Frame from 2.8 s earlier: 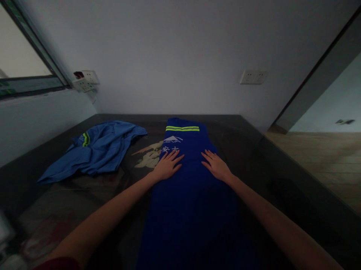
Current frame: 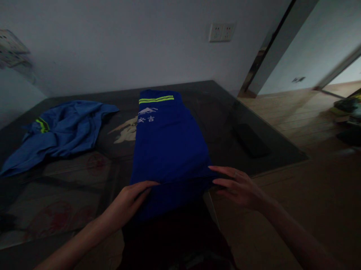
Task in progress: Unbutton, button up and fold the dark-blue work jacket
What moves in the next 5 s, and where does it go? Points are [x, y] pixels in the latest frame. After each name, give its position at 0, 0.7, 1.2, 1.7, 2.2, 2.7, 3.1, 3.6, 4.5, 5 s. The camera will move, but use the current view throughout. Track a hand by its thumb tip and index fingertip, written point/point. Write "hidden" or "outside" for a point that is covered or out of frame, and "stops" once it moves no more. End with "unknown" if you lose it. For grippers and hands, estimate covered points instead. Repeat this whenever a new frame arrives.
dark-blue work jacket: [166, 144] [169, 144] [170, 145] [170, 144] [170, 144] [170, 144] [170, 144] [171, 144] [179, 148] [186, 151]
left hand: [150, 189]/[160, 185] [135, 209]/[162, 195] [136, 210]/[160, 204] [135, 209]/[155, 199] [135, 208]/[155, 204] [136, 207]/[159, 202] [137, 210]/[158, 203] [131, 200]/[141, 193] unknown
right hand: [219, 189]/[210, 181] [216, 181]/[205, 175] [224, 191]/[216, 189] [221, 184]/[203, 179] [222, 186]/[207, 183] [217, 182]/[197, 187] [219, 183]/[199, 187] [218, 189]/[203, 185] unknown

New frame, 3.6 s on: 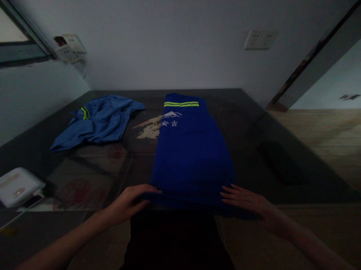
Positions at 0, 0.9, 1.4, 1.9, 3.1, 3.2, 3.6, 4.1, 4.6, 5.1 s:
dark-blue work jacket: [192, 150] [202, 157] [212, 163] [194, 138] [191, 147] [190, 147] [193, 144] [190, 145] [190, 145] [191, 143]

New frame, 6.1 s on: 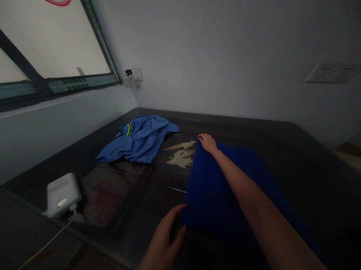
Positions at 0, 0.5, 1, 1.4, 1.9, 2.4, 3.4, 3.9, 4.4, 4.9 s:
left hand: [185, 226]/[187, 206] [183, 226]/[188, 205] [182, 229]/[186, 207] [181, 228]/[184, 214] [184, 217]/[193, 208] [221, 223]/[228, 201] [239, 238]/[242, 203] [248, 253]/[256, 212] [248, 224]/[255, 203] [239, 202]/[243, 189]
right hand: [200, 138]/[198, 138] [194, 137]/[196, 141] [193, 133]/[198, 138] [191, 138]/[196, 140] [193, 133]/[195, 134] [194, 144]/[194, 139] [259, 189]/[248, 171] [274, 233]/[265, 207] outside [325, 261]/[331, 269]

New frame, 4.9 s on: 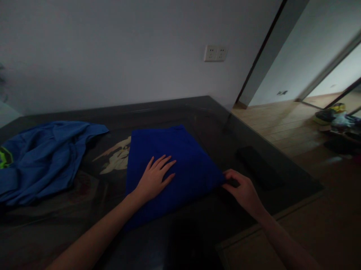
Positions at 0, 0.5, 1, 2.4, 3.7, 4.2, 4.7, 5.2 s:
left hand: [174, 174]/[177, 161] [173, 174]/[176, 161] [174, 174]/[177, 161] [218, 196]/[227, 178] [213, 193]/[221, 184] [188, 198]/[197, 182] [158, 163]/[165, 154] [148, 144]/[150, 135]
right hand: [221, 181]/[224, 184] [220, 192]/[221, 191] [223, 187]/[226, 191] [174, 146]/[172, 137] [169, 134]/[168, 126] [161, 139]/[160, 132] [172, 130]/[171, 124] [185, 157]/[183, 146]

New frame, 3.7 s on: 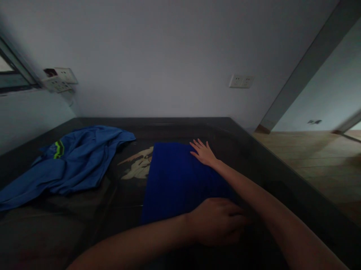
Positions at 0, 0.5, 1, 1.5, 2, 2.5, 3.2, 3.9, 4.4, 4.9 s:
dark-blue work jacket: [185, 180] [185, 180] [185, 180] [185, 180] [185, 180] [185, 180] [187, 190] [192, 188] [224, 165] [248, 156]
left hand: [239, 232]/[248, 222] [207, 228]/[218, 211] [180, 181]/[187, 172] [168, 157]/[171, 149] [163, 154]/[164, 146] [155, 154]/[153, 155] [160, 152]/[157, 152] [161, 151]/[160, 148] [187, 141]/[184, 137] [210, 135]/[209, 129]
right hand: [190, 152]/[189, 143] [181, 155]/[180, 147] [194, 149]/[193, 141] [204, 179]/[203, 166] [207, 177]/[206, 164] [246, 197]/[238, 184] [233, 192]/[230, 194] [231, 194]/[224, 179] [258, 163]/[254, 155] [284, 158]/[284, 151]

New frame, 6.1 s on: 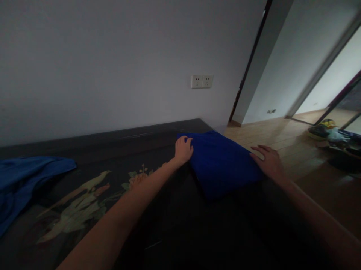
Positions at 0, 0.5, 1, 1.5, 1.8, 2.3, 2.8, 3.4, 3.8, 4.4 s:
light-blue work shirt with reflective stripe: [23, 184] [23, 184] [23, 184] [23, 184] [23, 184] [23, 184] outside [23, 242] [136, 228] [127, 242]
left hand: [192, 149]/[194, 142] [218, 178]/[220, 168] [206, 180]/[210, 168] [9, 218]/[30, 205] outside outside outside [21, 254]/[46, 232] outside/[107, 261] outside/[14, 229]
right hand: [249, 154]/[247, 148] [228, 156]/[226, 149] unknown

